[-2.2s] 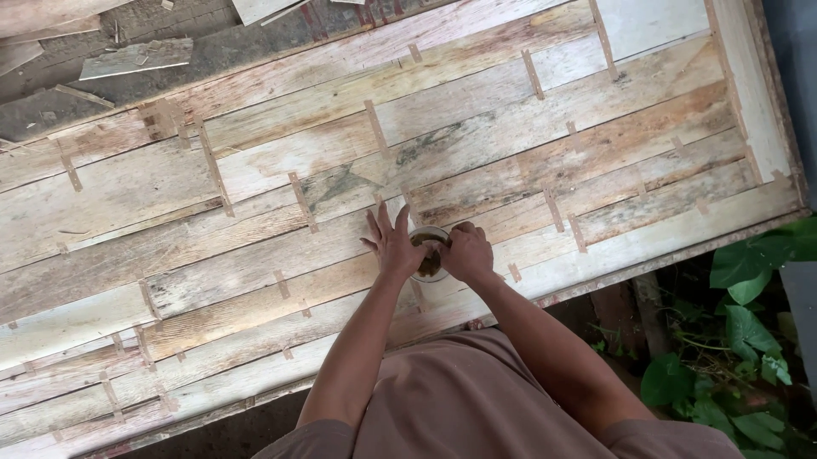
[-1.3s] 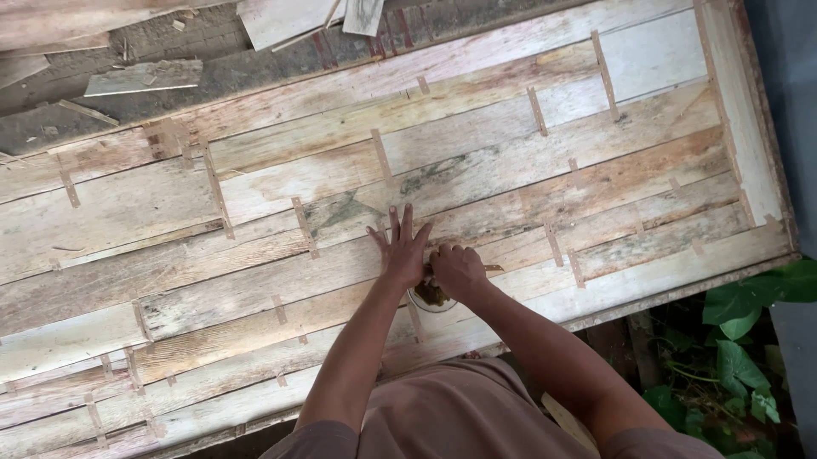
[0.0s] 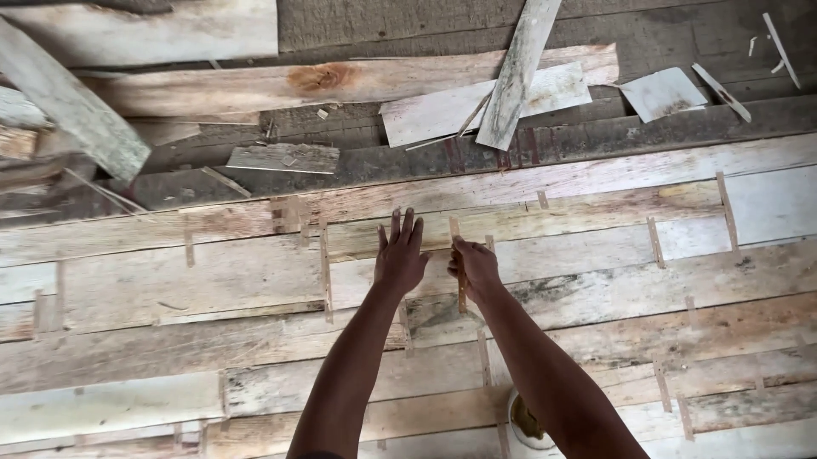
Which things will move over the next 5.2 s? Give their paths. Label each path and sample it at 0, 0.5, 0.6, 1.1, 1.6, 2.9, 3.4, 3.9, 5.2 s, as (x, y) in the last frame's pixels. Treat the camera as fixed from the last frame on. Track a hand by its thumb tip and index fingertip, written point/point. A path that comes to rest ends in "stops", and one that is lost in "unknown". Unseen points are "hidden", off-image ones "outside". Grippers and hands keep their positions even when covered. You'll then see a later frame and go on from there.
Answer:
strip of brown paper tape: (460, 265) (451, 249) (452, 250) (452, 250) (450, 249) (464, 183) (464, 183) (464, 183) (462, 192)
left hand: (431, 255)/(421, 220) (434, 231)/(436, 200) (433, 234)/(449, 203) (441, 243)/(448, 211) (440, 264)/(447, 216) (444, 271)/(450, 222) (447, 269)/(448, 219) (442, 269)/(447, 225) (442, 266)/(449, 233)
right hand: (453, 237)/(453, 248) (442, 218)/(446, 230) (442, 222)/(445, 231) (444, 219)/(447, 229) (440, 227)/(443, 239) (443, 210)/(466, 182) (439, 208)/(468, 184) (444, 202)/(467, 181) (440, 218)/(463, 183)

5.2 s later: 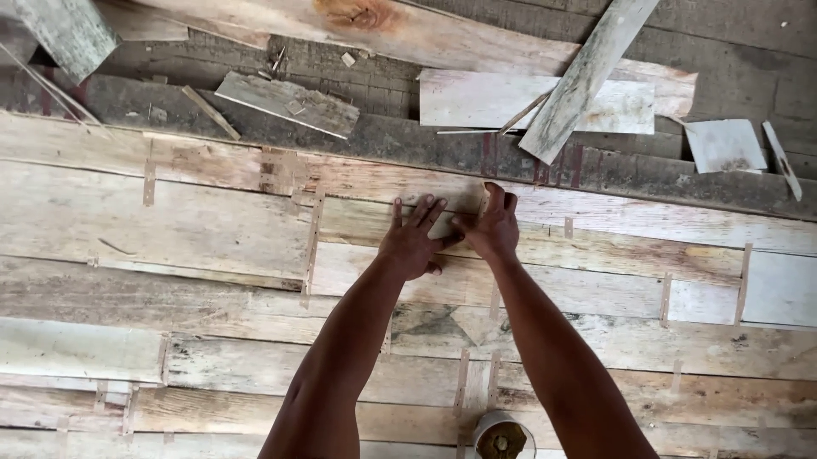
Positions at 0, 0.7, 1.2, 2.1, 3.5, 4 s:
strip of brown paper tape: (485, 195) (469, 211) (340, 221) (400, 234) (219, 223) (110, 190)
left hand: (442, 272)/(458, 236) (372, 244)/(374, 227) (334, 259)/(331, 225) (357, 280)/(329, 245) (154, 260)/(131, 249) (136, 236)/(130, 247)
right hand: (453, 218)/(488, 185) (442, 226)/(482, 185) (347, 242)/(343, 199) (394, 264)/(411, 224) (220, 275)/(214, 220) (119, 241)/(71, 202)

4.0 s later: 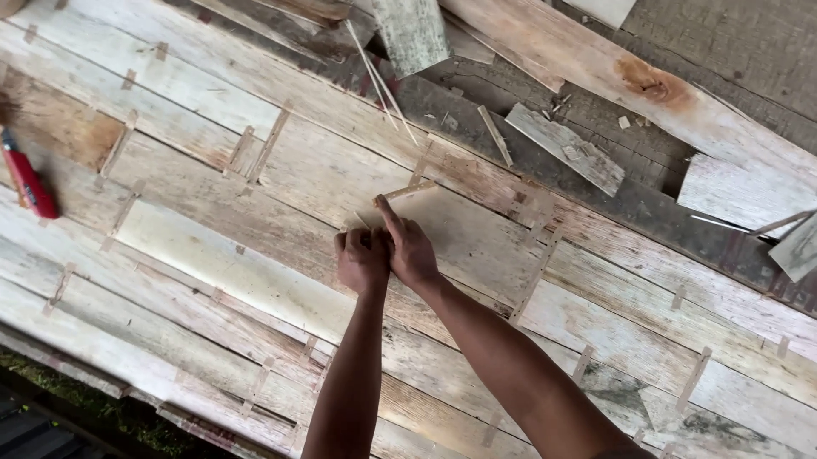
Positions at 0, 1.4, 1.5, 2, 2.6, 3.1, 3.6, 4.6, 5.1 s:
round plastic cup with brown sponge: outside outside outside outside outside outside (469, 381) (454, 379) (454, 379)
strip of brown paper tape: (403, 193) (616, 370) (625, 393) outside outside outside (487, 425) (454, 417) (460, 442)
left hand: (380, 230)/(369, 237) (626, 321)/(630, 309) (638, 351)/(643, 344) outside outside outside (443, 406)/(441, 404) (432, 412)/(451, 394) (436, 409)/(454, 388)
right hand: (384, 235)/(378, 195) (623, 328)/(624, 322) (632, 356)/(635, 348) outside outside outside outside/(490, 453) (448, 413)/(459, 419) outside

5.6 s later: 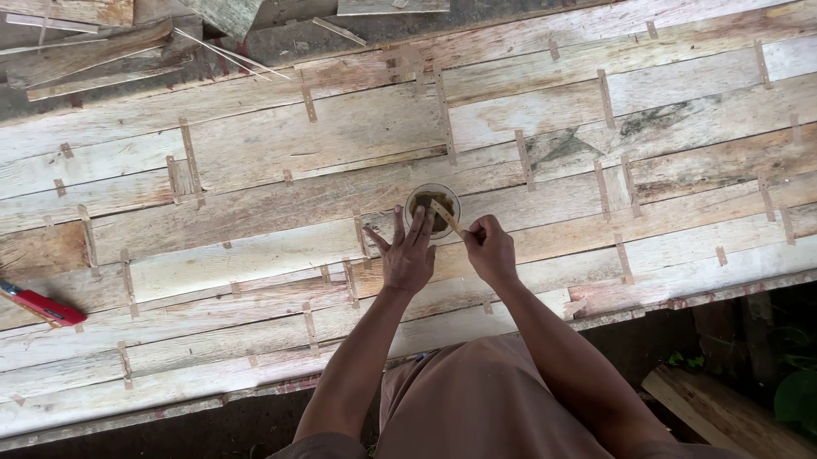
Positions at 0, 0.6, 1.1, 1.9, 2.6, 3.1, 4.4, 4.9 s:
strip of brown paper tape: (449, 219) (461, 224) (454, 163) (391, 89) (391, 95) (389, 92) (391, 97) (394, 106)
left hand: (432, 245)/(433, 214) (440, 242)/(442, 214) (417, 186)/(414, 162) (366, 105)/(378, 72) (382, 97)/(391, 74) (376, 96)/(393, 69) (388, 84)/(393, 57) (393, 86)/(398, 65)
right hand: (464, 234)/(473, 234) (474, 236)/(484, 231) (463, 183)/(466, 183) (390, 99)/(392, 111) (392, 97)/(393, 108) (388, 93)/(393, 105) (391, 98)/(397, 110) (391, 101)/(398, 113)

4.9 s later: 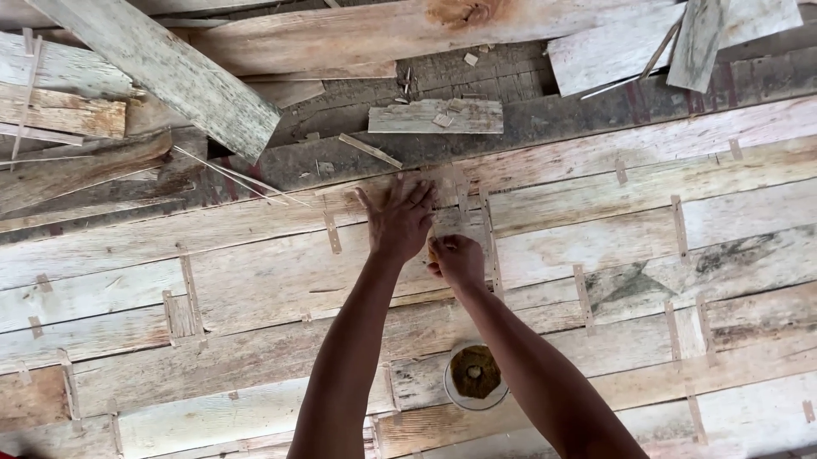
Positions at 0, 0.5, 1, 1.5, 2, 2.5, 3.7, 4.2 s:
strip of brown paper tape: (431, 238) (438, 232) (476, 189) (444, 162) (444, 163) (438, 171) (490, 152) (338, 178)
narrow wood veneer offcut: hidden hidden hidden (347, 186) (347, 186) (347, 186) (347, 186) (321, 186)
left hand: (431, 215)/(436, 189) (433, 215)/(435, 189) (433, 214)/(431, 176) (435, 223)/(423, 178) (436, 224)/(422, 177) (439, 225)/(422, 178) (470, 251)/(462, 205) (349, 205)/(337, 197)
right hand: (429, 238)/(435, 243) (444, 236)/(446, 238) (457, 222)/(483, 188) (435, 209)/(449, 152) (429, 203)/(453, 154) (432, 221)/(445, 165) (465, 202)/(497, 153) (364, 199)/(343, 168)

